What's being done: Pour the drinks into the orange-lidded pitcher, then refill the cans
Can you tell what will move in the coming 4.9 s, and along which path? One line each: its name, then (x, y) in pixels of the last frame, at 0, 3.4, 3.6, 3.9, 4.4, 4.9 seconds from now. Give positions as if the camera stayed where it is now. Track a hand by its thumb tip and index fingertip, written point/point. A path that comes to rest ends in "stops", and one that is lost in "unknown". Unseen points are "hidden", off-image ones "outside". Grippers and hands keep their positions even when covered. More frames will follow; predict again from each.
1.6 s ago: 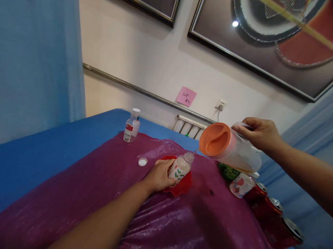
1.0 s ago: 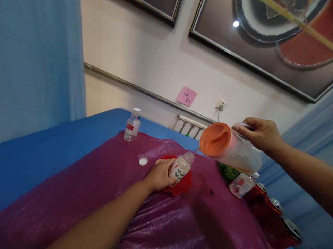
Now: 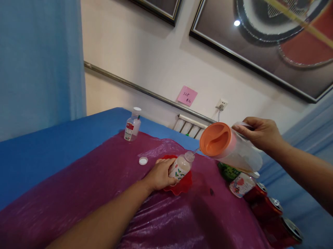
clear pitcher with orange lid: (231, 148) (224, 171) stops
bottle with white leaf-print label: (182, 167) hidden (176, 162) (180, 163) (184, 166) (183, 166)
white cap of leaf-print bottle: (143, 160) (127, 167) (186, 157) (196, 158) (191, 159) (191, 160)
right hand: (232, 126)/(244, 134) (121, 169)/(131, 162) (191, 157)/(189, 148) (200, 157)/(204, 156) (196, 161)/(197, 153) (197, 165)/(198, 153)

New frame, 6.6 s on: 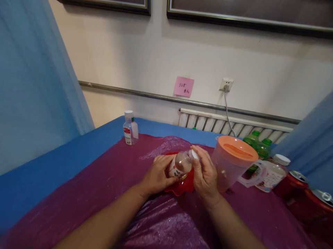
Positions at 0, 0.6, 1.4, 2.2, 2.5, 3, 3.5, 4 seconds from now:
bottle with white leaf-print label: (181, 165) (180, 166) (180, 165) (180, 165) (180, 165) (180, 164) (180, 165) (178, 154)
white cap of leaf-print bottle: (194, 156) (191, 157) (191, 155) (190, 156) (191, 156) (190, 156) (190, 155) (190, 147)
left hand: (182, 179)/(181, 158) (182, 180)/(181, 159) (183, 179)/(181, 158) (183, 179)/(180, 157) (183, 179)/(180, 157) (183, 179)/(180, 157) (183, 179)/(181, 157) (178, 169)/(173, 145)
right hand: (195, 160)/(192, 148) (189, 162)/(188, 150) (194, 163)/(196, 146) (192, 165)/(195, 148) (190, 166)/(198, 147) (189, 165)/(199, 150) (181, 168)/(199, 145) (172, 160)/(185, 143)

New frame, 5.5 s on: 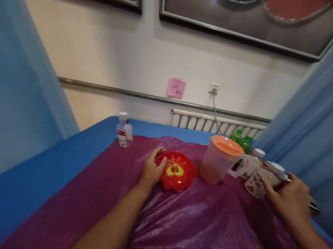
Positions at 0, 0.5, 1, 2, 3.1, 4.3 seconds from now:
clear bottle with green neck band and red label: (124, 133) (124, 133) (121, 138) (165, 157) (166, 156) (135, 145)
white cap of green-banded bottle: (123, 116) (123, 116) (124, 122) (190, 163) (187, 163) (198, 165)
left hand: (164, 158)/(162, 149) (163, 161)/(164, 155) (161, 164)/(164, 156) (167, 158)/(170, 149) (170, 157)/(170, 149) (150, 145)/(138, 141)

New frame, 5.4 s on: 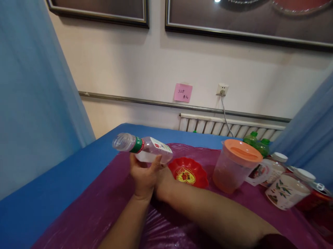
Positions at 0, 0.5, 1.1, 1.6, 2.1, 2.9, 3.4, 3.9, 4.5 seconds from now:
clear pitcher with orange lid: (235, 166) (235, 166) (235, 164) (242, 142) (233, 135) stops
clear bottle with green neck band and red label: (146, 149) (178, 158) (184, 162) (185, 162) (186, 164) (188, 165) stops
left hand: (160, 154)/(145, 148) (183, 165)/(172, 151) (186, 167)/(178, 153) (187, 170)/(178, 154) (189, 170)/(181, 156) (190, 172)/(184, 157) (190, 173)/(183, 157) stops
right hand: (146, 181)/(142, 169) (245, 203)/(251, 188) (263, 155)/(263, 168) (262, 115)/(267, 126) (234, 105)/(249, 115) (223, 108)/(242, 114) (222, 110)/(239, 114) stops

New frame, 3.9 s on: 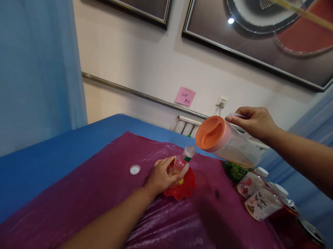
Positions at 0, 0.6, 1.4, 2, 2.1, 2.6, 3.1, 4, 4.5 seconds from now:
right hand: (224, 118)/(237, 125) (225, 117)/(238, 123) (223, 115)/(240, 122) (224, 113)/(244, 120) (224, 113)/(244, 120) (226, 113)/(247, 120) (225, 113)/(245, 120) (225, 114)/(242, 120) (227, 112)/(248, 121)

